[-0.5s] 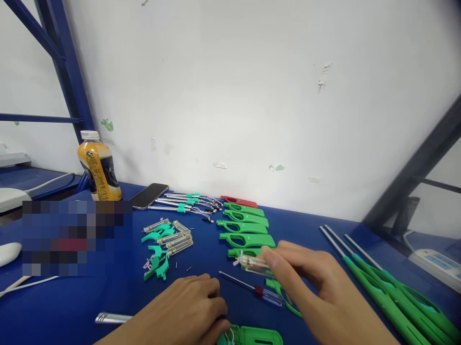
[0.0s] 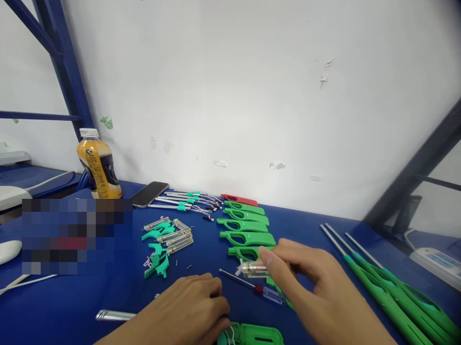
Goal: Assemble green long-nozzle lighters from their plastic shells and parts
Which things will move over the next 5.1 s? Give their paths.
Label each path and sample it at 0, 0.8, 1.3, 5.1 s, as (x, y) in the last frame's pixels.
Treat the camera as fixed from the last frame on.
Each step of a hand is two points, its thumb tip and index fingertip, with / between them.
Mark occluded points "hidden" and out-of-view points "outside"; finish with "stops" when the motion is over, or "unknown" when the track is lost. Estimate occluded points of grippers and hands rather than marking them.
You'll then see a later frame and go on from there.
clear plastic fuel tank: (258, 269) (281, 234) (282, 234) (277, 315)
left hand: (221, 322)/(222, 337) (222, 327)/(227, 328) (241, 327)/(233, 315) (227, 309)/(240, 317)
right hand: (261, 248)/(289, 285) (278, 227)/(262, 242) (278, 228)/(268, 232) (274, 310)/(272, 330)

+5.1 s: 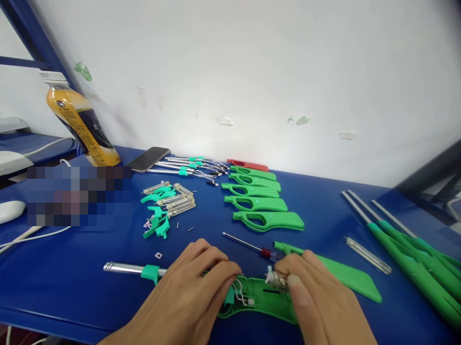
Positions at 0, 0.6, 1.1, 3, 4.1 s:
clear plastic fuel tank: (284, 281) (263, 283) (263, 284) hidden (265, 289)
open green lighter shell with metal nozzle: (238, 294) (235, 298) (235, 299) (232, 309) (236, 304)
left hand: (227, 271)/(241, 279) (230, 274)/(243, 286) (230, 279)/(241, 287) (231, 282)/(243, 290) (243, 313)/(247, 290)
right hand: (281, 277)/(276, 293) (264, 280)/(261, 289) (261, 282)/(259, 287) unknown

